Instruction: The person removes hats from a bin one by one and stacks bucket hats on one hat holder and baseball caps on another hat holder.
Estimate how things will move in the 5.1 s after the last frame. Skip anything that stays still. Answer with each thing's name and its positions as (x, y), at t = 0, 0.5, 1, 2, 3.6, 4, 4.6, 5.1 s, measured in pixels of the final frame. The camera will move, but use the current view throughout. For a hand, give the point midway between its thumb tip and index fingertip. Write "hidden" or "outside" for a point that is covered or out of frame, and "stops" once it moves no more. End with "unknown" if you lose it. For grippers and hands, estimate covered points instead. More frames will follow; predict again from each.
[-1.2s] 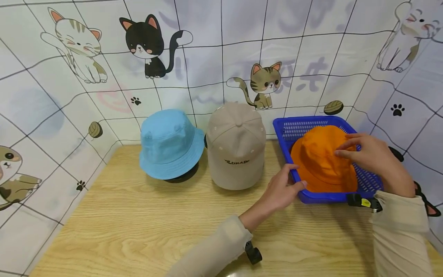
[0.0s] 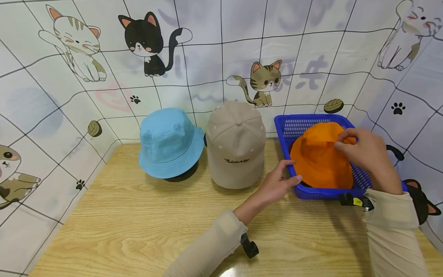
orange bucket hat: (323, 155) (328, 150) (336, 144) (334, 153) (325, 164) (328, 161) (342, 150) (291, 147)
left hand: (303, 169) (302, 169) (303, 169) (300, 160) (290, 162) (291, 163) (294, 157) (245, 161)
right hand: (340, 142) (355, 129) (369, 119) (358, 127) unknown

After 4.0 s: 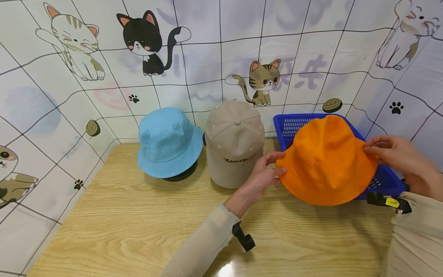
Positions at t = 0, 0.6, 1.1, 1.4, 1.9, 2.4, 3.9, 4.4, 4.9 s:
orange bucket hat: (327, 160) (340, 149) (292, 144) (244, 131) (192, 119) (163, 115) (146, 125) (158, 128) (162, 126)
left hand: (290, 162) (293, 156) (244, 160) (198, 145) (149, 126) (132, 124) stops

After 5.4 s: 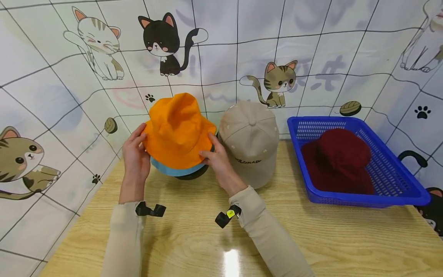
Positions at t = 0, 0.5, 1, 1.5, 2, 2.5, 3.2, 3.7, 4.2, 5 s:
orange bucket hat: (179, 132) (179, 129) (179, 132) (179, 132) (178, 136) (177, 134) (179, 138) (179, 140) stops
left hand: (148, 127) (148, 122) (149, 127) (153, 131) (155, 136) (153, 135) (159, 142) (156, 142) (161, 145) (160, 146)
right hand: (207, 140) (210, 139) (207, 143) (208, 144) (206, 149) (206, 144) (205, 150) (204, 153) stops

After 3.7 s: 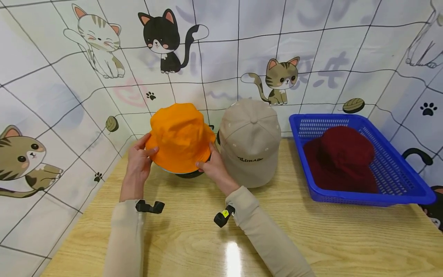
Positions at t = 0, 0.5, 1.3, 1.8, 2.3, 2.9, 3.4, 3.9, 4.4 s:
left hand: (157, 140) (162, 143) (161, 144) (153, 139) (157, 123) (261, 169) (314, 181) (323, 173) (324, 173)
right hand: (205, 152) (205, 153) (205, 155) (203, 154) (208, 155) (303, 140) (340, 143) (352, 151) (355, 152)

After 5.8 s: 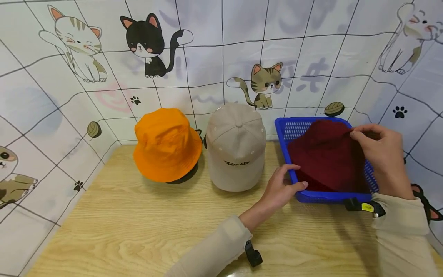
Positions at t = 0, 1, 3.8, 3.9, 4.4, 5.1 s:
maroon bucket hat: (328, 157) (348, 147) (334, 128) (328, 126) (270, 121) (190, 106)
left hand: (308, 175) (308, 175) (289, 147) (283, 147) (229, 145) (154, 128)
right hand: (352, 131) (388, 115) unknown

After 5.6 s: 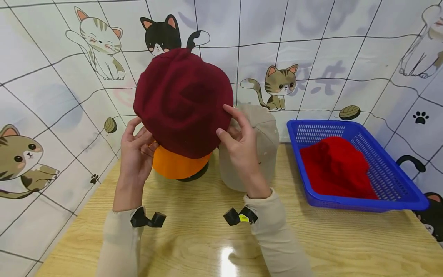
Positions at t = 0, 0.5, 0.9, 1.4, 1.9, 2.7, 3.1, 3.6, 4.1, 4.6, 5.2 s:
maroon bucket hat: (184, 102) (177, 111) (174, 119) (175, 125) (171, 122) (176, 131) (177, 134) (178, 137) (178, 135) (179, 138) (179, 139)
left hand: (152, 123) (146, 123) (145, 127) (146, 132) (140, 130) (146, 136) (149, 142) (150, 145) (149, 138) (156, 140) (156, 141)
right hand: (223, 118) (211, 123) (207, 130) (205, 135) (204, 132) (206, 142) (204, 147) (202, 153) (198, 153) (197, 159) (198, 158)

